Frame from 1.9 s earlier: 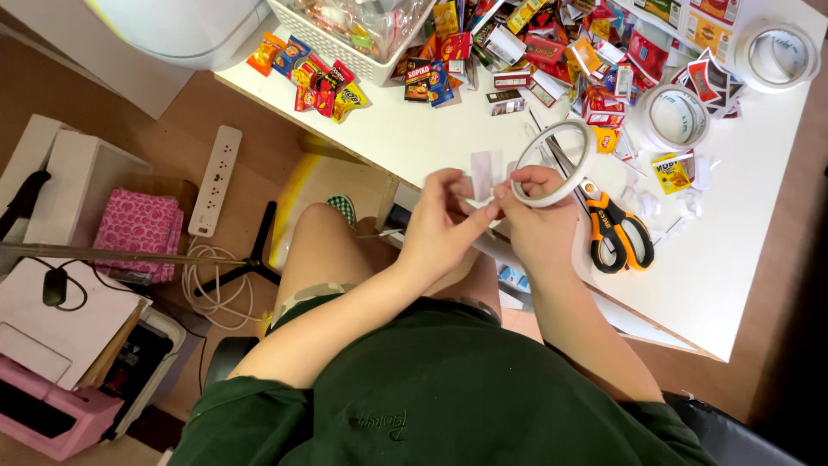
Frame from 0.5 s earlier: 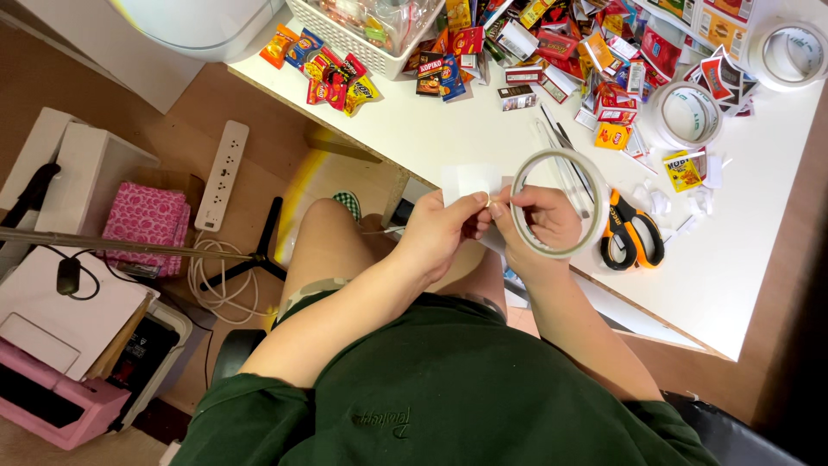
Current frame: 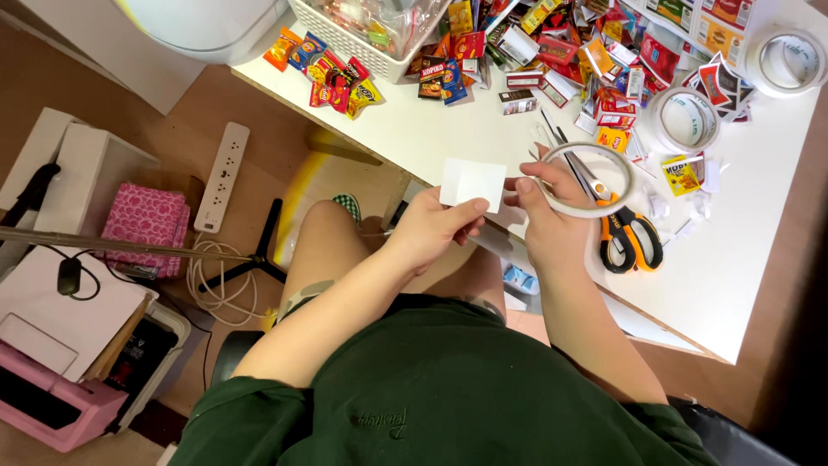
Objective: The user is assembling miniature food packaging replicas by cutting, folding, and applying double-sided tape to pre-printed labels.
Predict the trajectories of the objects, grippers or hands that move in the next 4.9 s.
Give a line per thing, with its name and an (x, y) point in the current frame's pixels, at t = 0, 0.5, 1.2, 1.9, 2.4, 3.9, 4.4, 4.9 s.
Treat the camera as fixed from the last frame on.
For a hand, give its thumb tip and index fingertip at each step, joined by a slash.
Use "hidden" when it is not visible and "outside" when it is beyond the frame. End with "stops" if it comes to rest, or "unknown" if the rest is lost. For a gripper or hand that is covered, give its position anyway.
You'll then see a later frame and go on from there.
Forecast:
blue miniature snack label with white back: (472, 185) (479, 203) (480, 195) (486, 180) (482, 175) (467, 161) (467, 161) (479, 177)
thin double-sided tape roll: (585, 180) (581, 177) (569, 182) (562, 179) (561, 178) (599, 171) (612, 194) (584, 199)
left hand: (487, 201)/(477, 210) (482, 228)/(473, 233) (460, 176)/(464, 176) (462, 193)/(470, 181) (464, 186)/(462, 162) (488, 214)/(486, 219) (441, 196)/(457, 179) (434, 225)/(462, 200)
right hand: (525, 175)/(524, 169) (509, 196)/(509, 190) (503, 204)/(505, 200) (499, 188)/(500, 194) (504, 191)/(507, 181) (524, 190)/(520, 191) (539, 181)/(561, 175) (514, 193)/(532, 186)

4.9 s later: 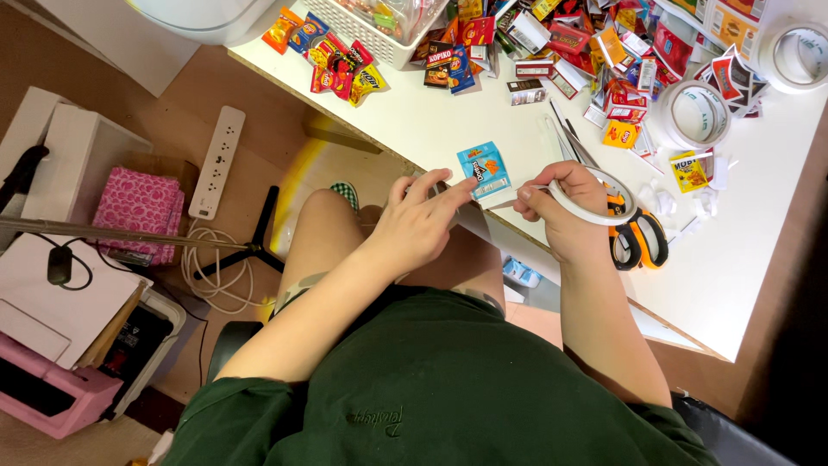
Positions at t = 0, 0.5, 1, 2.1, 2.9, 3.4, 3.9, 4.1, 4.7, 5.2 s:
blue miniature snack label with white back: (485, 171) (485, 171) (485, 170) (485, 168) (483, 168) (484, 167) (488, 160) (500, 159) (473, 216) (459, 216)
thin double-sided tape roll: (591, 195) (588, 197) (588, 197) (583, 195) (574, 177) (583, 173) (587, 170) (592, 166) (557, 151) (533, 161)
left hand: (437, 219)/(467, 194) (439, 218)/(468, 204) (447, 222)/(479, 211) (448, 216)/(479, 202) (448, 214)/(480, 202) (452, 211)/(479, 201) (491, 215)/(511, 181) (493, 199)/(501, 182) (471, 206)/(473, 191) (459, 195)/(458, 193)
right hand: (520, 188)/(538, 181) (517, 188)/(532, 183) (520, 189)/(530, 183) (520, 192)/(528, 186) (507, 189)/(530, 178) (517, 188)/(539, 166) (525, 182)/(528, 171) (524, 175)/(532, 162) (524, 172)/(524, 167) (498, 176)/(513, 170)

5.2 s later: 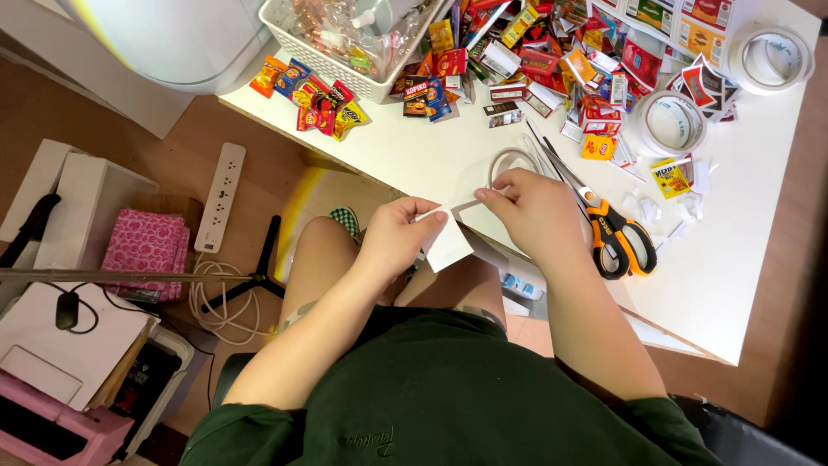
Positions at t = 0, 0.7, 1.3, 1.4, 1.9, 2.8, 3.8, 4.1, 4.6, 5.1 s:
blue miniature snack label with white back: (444, 238) (450, 233) (457, 224) (454, 225) (449, 221) (420, 205) (426, 214) stops
orange and black scissors: (596, 210) (596, 210) (600, 208) (604, 208) (521, 218) (474, 266) (463, 258) stops
long narrow white paper strip: hidden hidden hidden hidden hidden (459, 259) (454, 259) (455, 260) (454, 262) (425, 270)
left hand: (443, 217)/(443, 215) (451, 209)/(451, 207) (453, 203)/(455, 187) (449, 202)/(452, 193) (449, 201)/(437, 183) (417, 189)/(413, 180) (432, 204)/(419, 186) (425, 200)/(415, 184) (424, 197)/(416, 184) (435, 206)/(416, 183)
right hand: (479, 196)/(494, 189) (564, 211)/(568, 200) (609, 246)/(613, 215) (607, 248)/(617, 215) (517, 271)/(524, 222) (500, 304)/(486, 273) (480, 293)/(468, 261) (479, 294)/(469, 262) (480, 293)/(469, 261) (484, 289)/(476, 258)

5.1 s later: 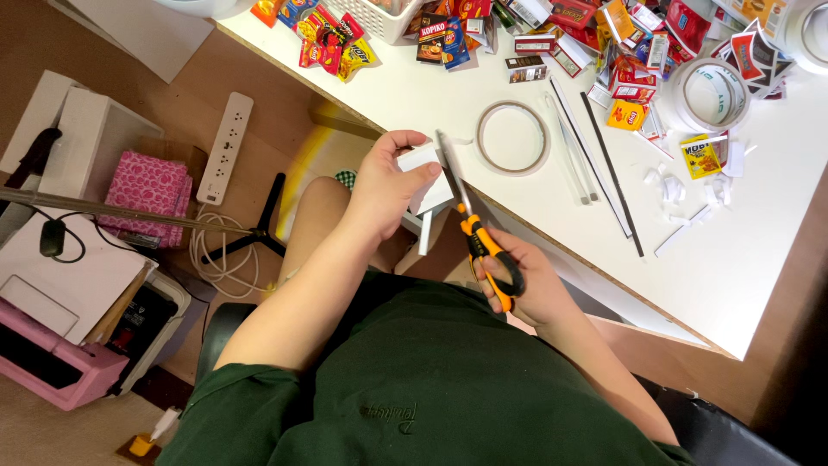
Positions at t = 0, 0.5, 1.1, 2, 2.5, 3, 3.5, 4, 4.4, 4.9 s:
blue miniature snack label with white back: (426, 177) (429, 172) (458, 100) (487, 136) (471, 125) (457, 125) (428, 116) (449, 113) (472, 156) (479, 173)
orange and black scissors: (468, 220) (499, 206) (506, 206) (521, 200) (560, 179) (543, 191) (574, 175) (582, 181) (548, 125) (563, 119)
long narrow white paper strip: (424, 234) (409, 224) hidden hidden hidden hidden (438, 137) (440, 99) stops
left hand: (441, 167)/(423, 141) (440, 157)/(423, 138) (457, 86)/(458, 73) (498, 99)/(512, 84) (464, 115)/(488, 92) (440, 115)/(466, 92) (415, 103)/(437, 80) (448, 115)/(442, 113) (472, 185)/(469, 193) (433, 160)/(429, 149)
right hand: (484, 259)/(479, 227) (532, 250)/(474, 224) (561, 245)/(479, 219) (551, 262)/(497, 207) (610, 212)/(534, 200) (592, 232)/(519, 214) (624, 200)/(551, 197) (564, 250)/(543, 194) (506, 187)/(513, 155) (510, 183)/(521, 173)

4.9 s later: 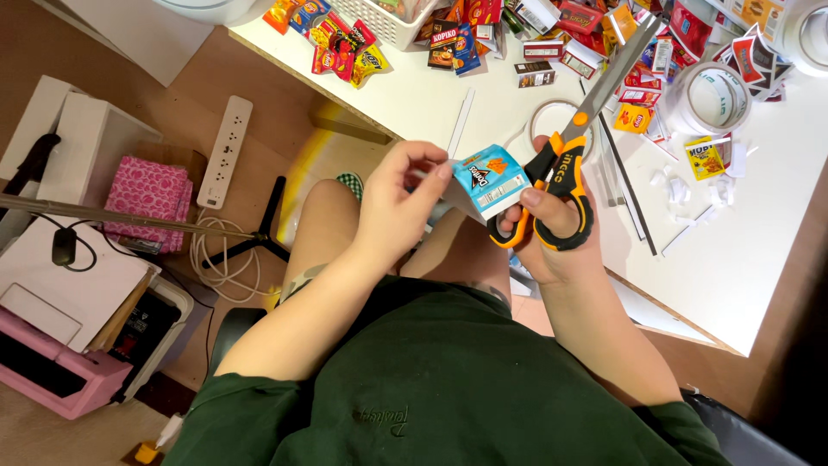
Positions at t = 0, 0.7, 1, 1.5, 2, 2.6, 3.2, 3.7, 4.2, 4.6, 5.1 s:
blue miniature snack label with white back: (490, 180) (487, 202) (480, 192) (433, 145) (432, 143) (433, 145) (434, 146) (437, 146) (436, 148) (436, 147) (405, 130)
orange and black scissors: (574, 128) (551, 141) (572, 140) (478, 191) (461, 210) (462, 210) (462, 210) (464, 209) (464, 209) (465, 207) (458, 228)
left hand: (444, 168)/(440, 157) (461, 202)/(464, 209) (474, 233)/(468, 159) (443, 158)/(439, 158) (440, 156)/(438, 149) (440, 160)/(439, 151) (439, 161)/(439, 154) (442, 164)/(440, 158) (442, 164)/(442, 160) (440, 166)/(440, 160) (414, 146)/(451, 140)
right hand: (522, 190)/(532, 180) (524, 191)/(520, 161) (503, 193)/(536, 152) (459, 259)/(450, 184) (447, 285)/(453, 210) (447, 284)/(444, 214) (439, 277)/(446, 224) (437, 274)/(448, 222) (436, 271)/(447, 221) (437, 267)/(449, 223) (517, 302)/(435, 255)

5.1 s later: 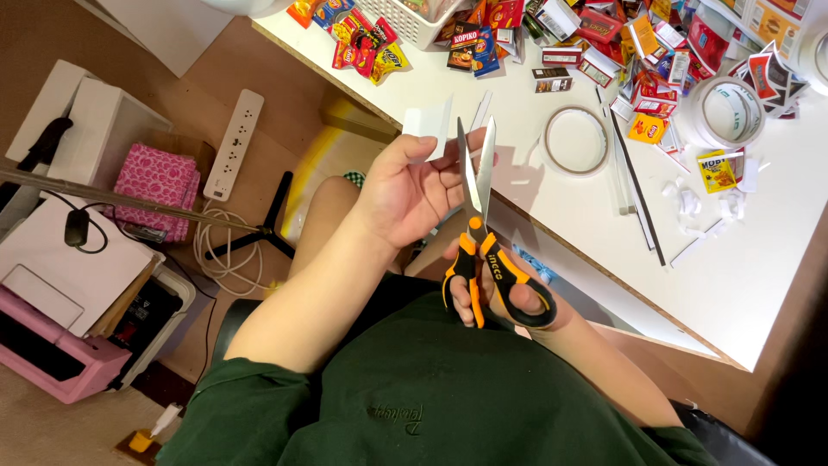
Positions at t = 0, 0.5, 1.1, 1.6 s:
blue miniature snack label with white back: (428, 128) (426, 132) (408, 126) (359, 117)
orange and black scissors: (476, 228) (478, 231) (475, 236) (499, 221)
left hand: (436, 145)/(474, 141) (434, 141)/(453, 149) (414, 134)/(422, 147) (370, 128)/(386, 127)
right hand: (534, 304)/(450, 255) (564, 282)/(451, 267) (563, 281)/(446, 272) (576, 284)/(463, 248)

